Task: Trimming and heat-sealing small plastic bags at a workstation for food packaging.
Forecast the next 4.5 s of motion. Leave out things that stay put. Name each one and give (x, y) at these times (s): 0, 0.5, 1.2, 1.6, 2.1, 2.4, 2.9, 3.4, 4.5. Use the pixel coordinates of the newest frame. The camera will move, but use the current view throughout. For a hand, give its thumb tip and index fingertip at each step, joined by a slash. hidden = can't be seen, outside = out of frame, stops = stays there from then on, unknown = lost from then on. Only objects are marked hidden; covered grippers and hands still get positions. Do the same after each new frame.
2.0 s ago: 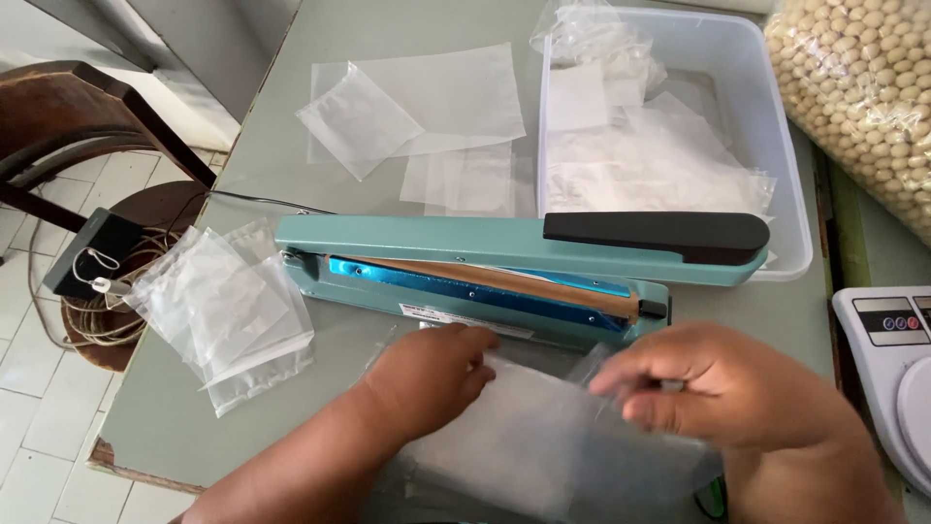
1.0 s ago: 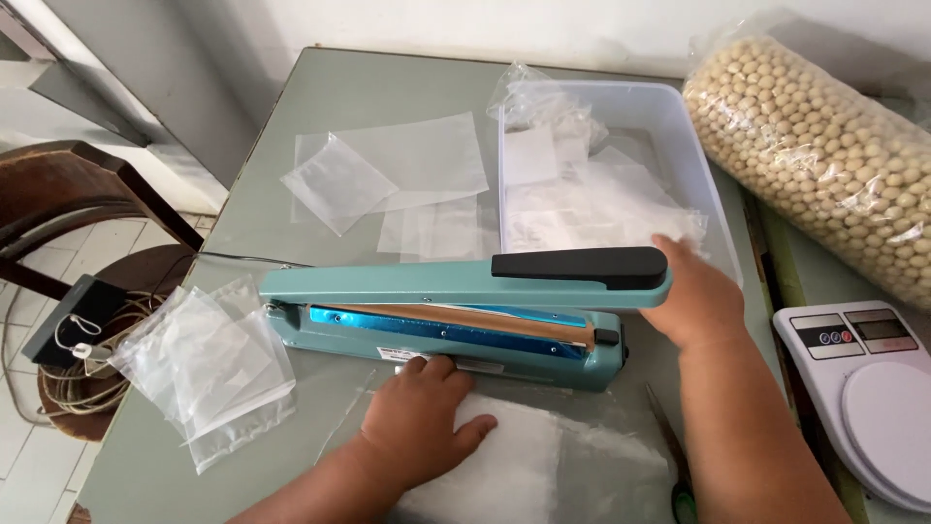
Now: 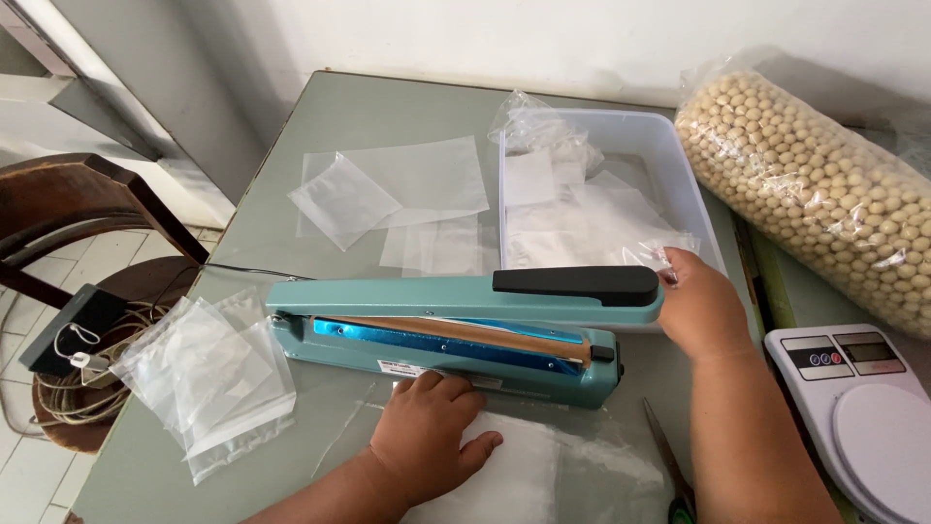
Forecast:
small clear plastic bag: hidden hidden hidden hidden hidden (611, 202) (628, 177) (707, 132) (518, 401)
left hand: (506, 438)/(485, 406) (510, 454)/(483, 421) (507, 468)/(484, 427) (507, 465)/(486, 424) (507, 464)/(488, 422) (508, 463)/(489, 423) (509, 462)/(489, 422) (510, 460)/(488, 422) (459, 400)/(488, 401)
right hand: (654, 279)/(658, 258) (687, 257)/(683, 242) (610, 201)/(626, 208) (611, 225)/(628, 212) (640, 205)/(637, 221) (632, 212)/(644, 220) (638, 188)/(652, 204) (745, 136)/(728, 145) (569, 406)/(545, 419)

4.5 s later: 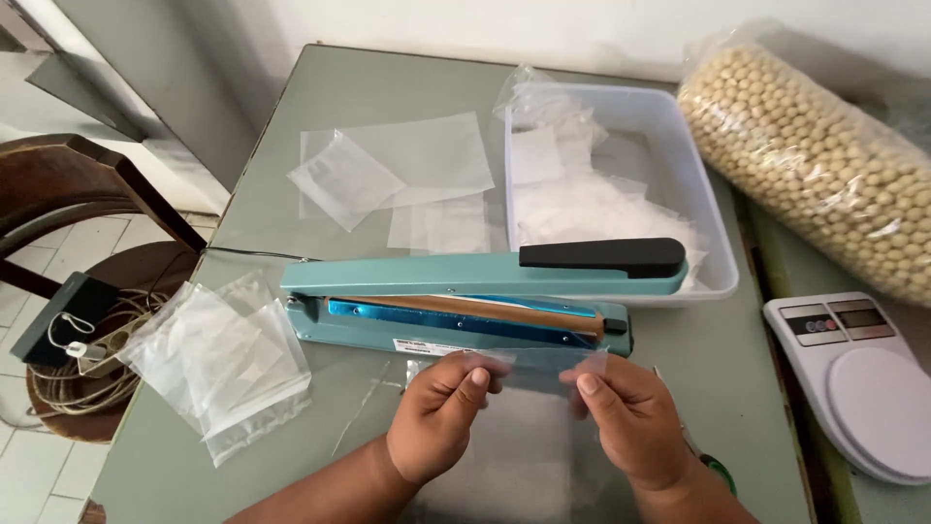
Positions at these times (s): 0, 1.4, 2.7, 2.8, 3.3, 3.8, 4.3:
small clear plastic bag: (538, 371) (524, 368) (529, 350) (526, 352) (517, 349) stops
left hand: (482, 373)/(508, 373) (466, 360)/(491, 351) (479, 364)/(508, 360) (476, 360)/(508, 359) (467, 349)/(502, 355) (468, 340)/(503, 351) (466, 340)/(501, 351)
right hand: (589, 374)/(564, 388) (553, 399)/(559, 422) (579, 363)/(569, 400) (586, 362)/(569, 399) (594, 342)/(565, 327) (555, 345)/(548, 320) (631, 349)/(614, 333)

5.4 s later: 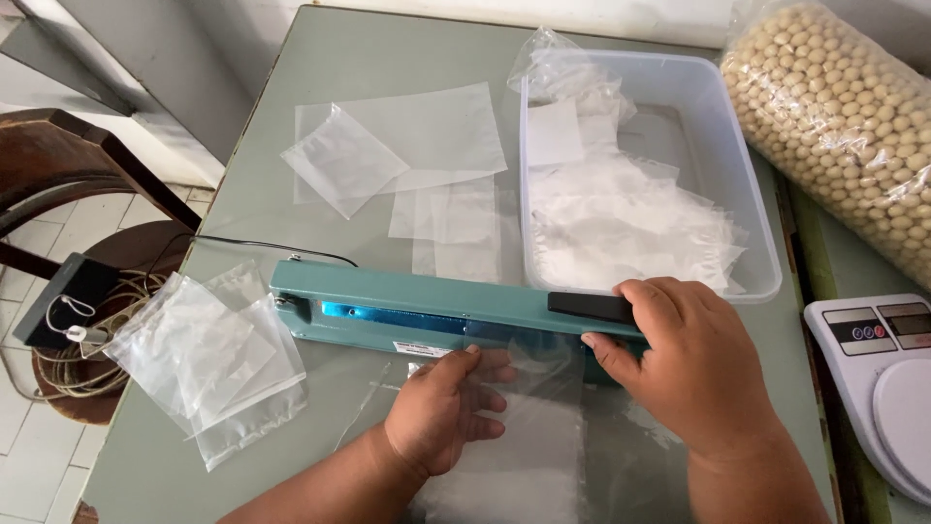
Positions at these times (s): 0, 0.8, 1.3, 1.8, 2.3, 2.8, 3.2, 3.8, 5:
right hand: (593, 336)/(625, 294) (593, 344)/(629, 305) (595, 347)/(628, 309) (599, 348)/(627, 311) (597, 348)/(625, 311) (597, 348)/(625, 312) (598, 350)/(627, 314) (602, 350)/(627, 313) (606, 348)/(632, 320)

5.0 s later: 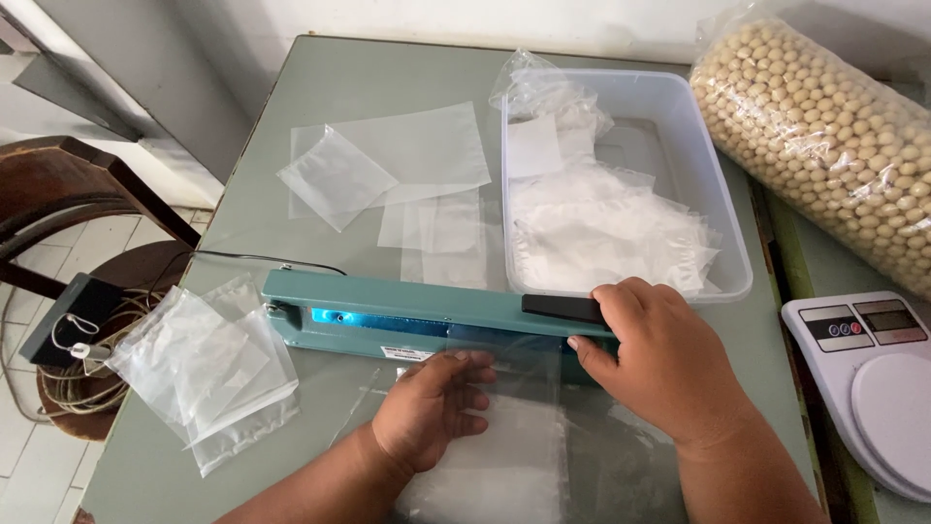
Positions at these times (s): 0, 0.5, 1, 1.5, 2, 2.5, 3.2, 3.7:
teal heat sealer arm with black handle: (467, 306) (468, 305) (468, 304) (468, 304) (471, 290) (477, 259) (481, 284) (481, 284)
left hand: (462, 352)/(488, 360) (462, 353)/(488, 360) (462, 354)/(491, 360) (461, 352)/(492, 361) (461, 351)/(492, 360) (458, 353)/(492, 359) (457, 362)/(494, 369) (456, 364)/(482, 381)
right hand: (582, 344)/(605, 316) (583, 344)/(603, 314) (583, 343)/(604, 315) (584, 341)/(601, 300) (591, 319)/(631, 274) (583, 330)/(680, 275) (571, 332)/(564, 336) (568, 330)/(557, 324)

